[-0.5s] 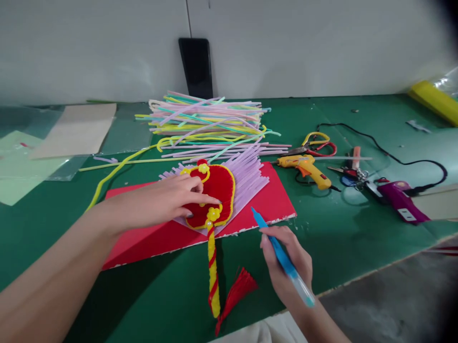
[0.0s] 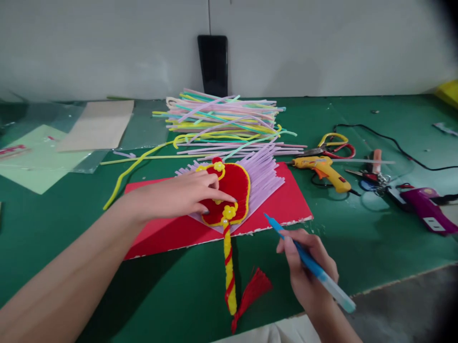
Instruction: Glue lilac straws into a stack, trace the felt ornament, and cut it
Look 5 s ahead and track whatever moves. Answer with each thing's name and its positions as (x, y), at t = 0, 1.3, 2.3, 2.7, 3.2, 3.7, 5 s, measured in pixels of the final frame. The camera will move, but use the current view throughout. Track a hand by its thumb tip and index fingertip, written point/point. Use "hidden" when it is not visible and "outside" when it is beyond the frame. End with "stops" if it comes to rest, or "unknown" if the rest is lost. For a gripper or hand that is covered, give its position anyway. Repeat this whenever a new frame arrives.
blue marker pen: (309, 262) (220, 281) (236, 263) (244, 263) (246, 259) (249, 254) (250, 236)
left hand: (208, 204)/(232, 203) (208, 211)/(232, 204) (208, 219)/(231, 202) stops
right hand: (282, 243)/(281, 239) (212, 254)/(204, 266) (222, 245)/(220, 259) (227, 243)/(226, 259) (229, 241)/(229, 257) (230, 239)/(232, 253) (232, 226)/(236, 236)

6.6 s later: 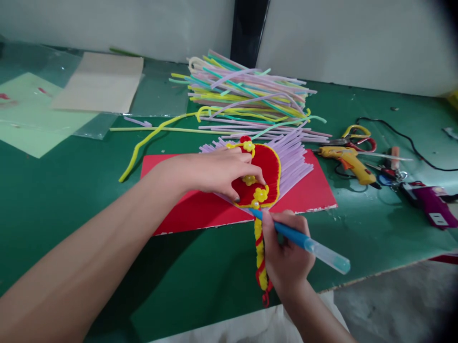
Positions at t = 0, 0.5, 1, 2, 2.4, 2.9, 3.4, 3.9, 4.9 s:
blue marker pen: (297, 238) (287, 232) (267, 268) (265, 261) (257, 263) (259, 261) (334, 215) (321, 216) (314, 216)
left hand: (241, 199)/(259, 184) (241, 199)/(259, 184) (240, 199)/(259, 183) (240, 199)/(260, 184) (240, 199)/(261, 183) (241, 199)/(261, 183) (253, 197)/(257, 186) stops
right hand: (262, 214)/(264, 223) (260, 213)/(263, 222) (247, 230)/(247, 232) (247, 226)/(245, 230) (241, 228)/(239, 231) (240, 228)/(238, 232) (308, 203)/(305, 220) (290, 204)/(292, 216) (291, 204)/(292, 214)

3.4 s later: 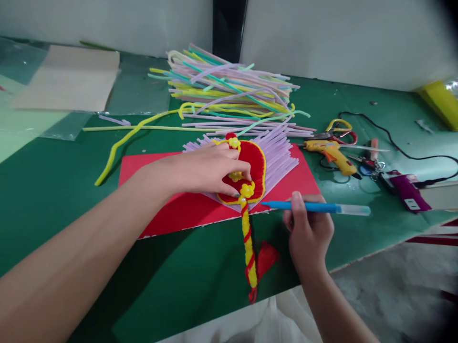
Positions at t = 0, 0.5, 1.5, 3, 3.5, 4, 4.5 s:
blue marker pen: (316, 208) (305, 209) (298, 209) (310, 238) (235, 247) (239, 254) (254, 266)
left hand: (239, 194)/(244, 183) (239, 192)/(244, 182) (240, 193)/(243, 183) (231, 191)/(247, 182) stops
right hand: (292, 198)/(290, 214) (275, 200)/(278, 211) (276, 199)/(278, 209) (263, 211)/(268, 220) (219, 224)/(212, 227) (222, 223)/(214, 232) (229, 234)/(221, 236)

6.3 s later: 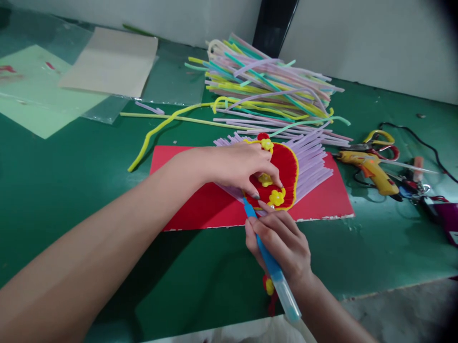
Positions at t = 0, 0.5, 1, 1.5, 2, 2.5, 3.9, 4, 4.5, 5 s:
blue marker pen: (269, 257) (274, 262) (266, 259) (300, 279) (303, 261) outside (229, 171) (231, 163) (236, 148) (230, 144)
left hand: (258, 195)/(275, 187) (260, 195)/(276, 186) (259, 195)/(275, 187) (258, 194)/(275, 186) (258, 194)/(276, 187) (312, 215)/(317, 188) (297, 200)/(288, 174) (300, 201)/(290, 174) (303, 197)/(287, 173) (302, 195)/(287, 174)
right hand: (250, 226)/(247, 236) (250, 224)/(248, 236) (249, 225)/(247, 238) (266, 234)/(266, 255) (271, 221)/(275, 242) (450, 123)/(422, 146) (216, 183)/(243, 184) (217, 173)/(244, 178) (217, 156)/(240, 164) (214, 157)/(238, 165)

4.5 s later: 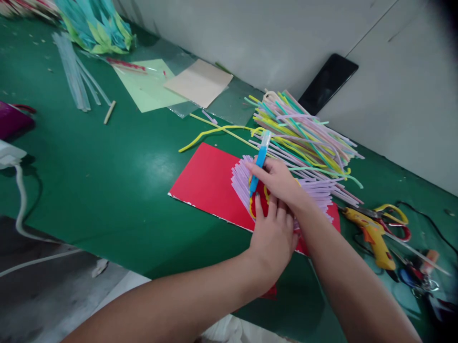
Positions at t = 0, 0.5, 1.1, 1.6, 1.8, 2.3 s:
blue marker pen: (260, 164) (256, 160) (250, 164) (251, 161) (249, 170) (247, 174)
right hand: (244, 163)/(257, 177) (242, 164)/(256, 177) (236, 169)/(252, 179) (237, 165)/(252, 176) (236, 174)/(254, 184) (235, 178)/(253, 187)

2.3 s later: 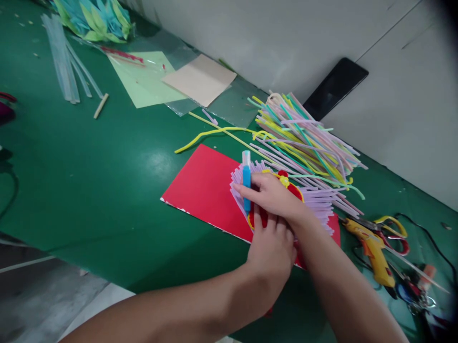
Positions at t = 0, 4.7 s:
blue marker pen: (247, 182) (303, 323)
left hand: (296, 237)/(290, 214) (297, 243)/(300, 213)
right hand: (234, 186)/(253, 196) (285, 298)/(281, 289)

